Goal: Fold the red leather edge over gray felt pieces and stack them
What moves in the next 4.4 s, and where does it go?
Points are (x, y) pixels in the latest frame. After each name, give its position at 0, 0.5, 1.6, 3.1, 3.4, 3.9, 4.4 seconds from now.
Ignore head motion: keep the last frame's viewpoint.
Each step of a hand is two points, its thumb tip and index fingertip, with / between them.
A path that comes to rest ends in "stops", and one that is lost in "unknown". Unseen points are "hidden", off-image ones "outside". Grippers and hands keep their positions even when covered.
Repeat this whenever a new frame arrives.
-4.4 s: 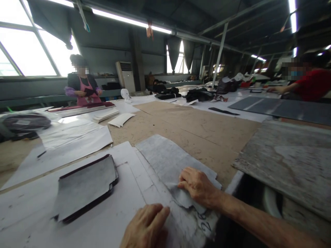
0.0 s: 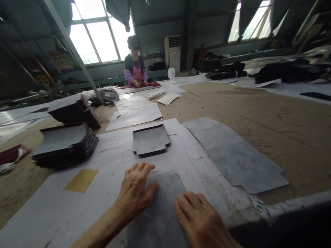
gray felt piece with red leather backing: (159, 214) (161, 209) (163, 204) (165, 208) (164, 208) (164, 210) (157, 210)
left hand: (152, 182)/(154, 170) (171, 179)/(175, 175) (177, 183)/(183, 179) (156, 183)/(167, 180) (157, 181)/(168, 180) (160, 184)/(167, 182) (145, 182)/(158, 180)
right hand: (187, 214)/(173, 206) (188, 215)/(177, 211) (187, 212)/(177, 214) (190, 188)/(177, 183) (192, 183)/(179, 181) (195, 172)/(183, 171) (181, 186)/(168, 184)

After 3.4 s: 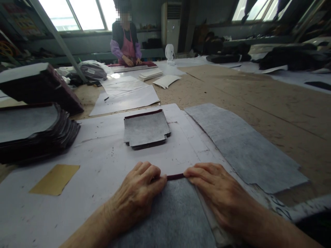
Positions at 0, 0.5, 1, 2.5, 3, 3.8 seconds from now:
gray felt piece with red leather backing: (168, 217) (168, 220) (159, 220) (152, 218) (148, 215) (150, 207)
left hand: (158, 181)/(171, 179) (161, 185)/(170, 181) (142, 182)/(158, 180) (128, 184)/(141, 186) (120, 180)/(132, 184) (120, 216)/(134, 203)
right hand: (203, 184)/(185, 180) (208, 171)/(192, 168) (190, 188)/(171, 184) (160, 189)/(149, 182) (147, 189)/(138, 185) (153, 184)/(130, 179)

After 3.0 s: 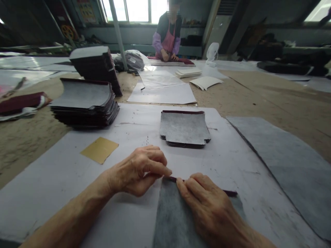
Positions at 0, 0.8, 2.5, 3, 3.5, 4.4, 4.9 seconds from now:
gray felt piece with red leather backing: (191, 222) (192, 213) hidden hidden (240, 168) (186, 130) (188, 130)
left hand: (161, 174)/(172, 182) (159, 209)/(172, 201) unknown
right hand: (190, 193)/(175, 184) (190, 189)/(167, 175) (195, 202)/(206, 214) unknown

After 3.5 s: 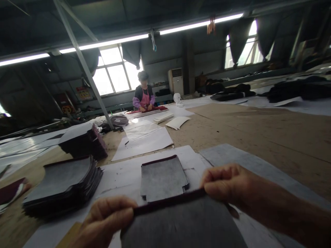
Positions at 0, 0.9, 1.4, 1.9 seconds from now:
gray felt piece with red leather backing: (181, 231) (164, 180) stops
gray felt piece with red leather backing: (282, 215) (282, 215) (282, 215) (327, 243)
right hand: (200, 187)/(204, 197) (173, 153)/(176, 155) (241, 167)/(238, 169) outside

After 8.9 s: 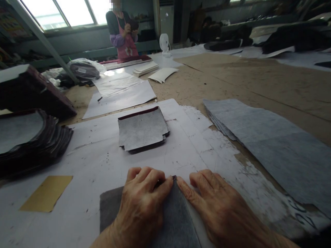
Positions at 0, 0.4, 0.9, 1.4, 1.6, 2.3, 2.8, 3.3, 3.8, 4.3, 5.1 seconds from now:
gray felt piece with red leather backing: (151, 220) (152, 224) (153, 226) (154, 231) (152, 231) (144, 237) (142, 235) (140, 230) (133, 229) (135, 225) (131, 224)
left hand: (163, 184)/(177, 180) (168, 186)/(177, 181) (166, 185)/(177, 181) (137, 193)/(153, 185) (139, 191)/(154, 184) (142, 196)/(153, 189) (120, 195)/(139, 190) (127, 198)/(141, 188) (109, 192)/(123, 191) (111, 197)/(122, 196) (94, 220)/(108, 206)
right hand: (197, 196)/(178, 182) (199, 187)/(182, 180) (193, 192)/(178, 183) (192, 197)/(175, 187) (187, 198)/(169, 188) (179, 181)/(163, 178) (168, 191)/(155, 186) (151, 194)/(146, 182) (144, 192)/(134, 185) (126, 198)/(125, 197) (136, 191)/(117, 187)

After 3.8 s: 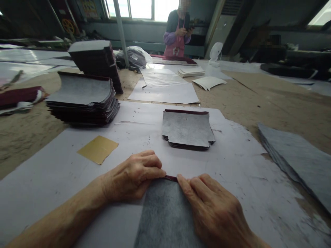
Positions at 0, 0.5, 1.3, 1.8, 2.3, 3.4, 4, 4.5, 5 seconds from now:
gray felt piece with red leather backing: (178, 219) (179, 217) (178, 214) (178, 216) (177, 215) (175, 226) (185, 210) (223, 184) (189, 133)
left hand: (153, 173)/(167, 178) (154, 178)/(163, 183) (146, 193)/(158, 187) (147, 205)/(155, 197) (147, 206)/(154, 197) (147, 209)/(157, 183) unknown
right hand: (195, 190)/(179, 178) (177, 187)/(167, 185) (179, 184)/(160, 172) (177, 183)/(155, 171) (176, 183)/(154, 172) (181, 183)/(179, 181) (213, 211)/(208, 216) (280, 176)/(284, 179) (206, 110)/(208, 115)

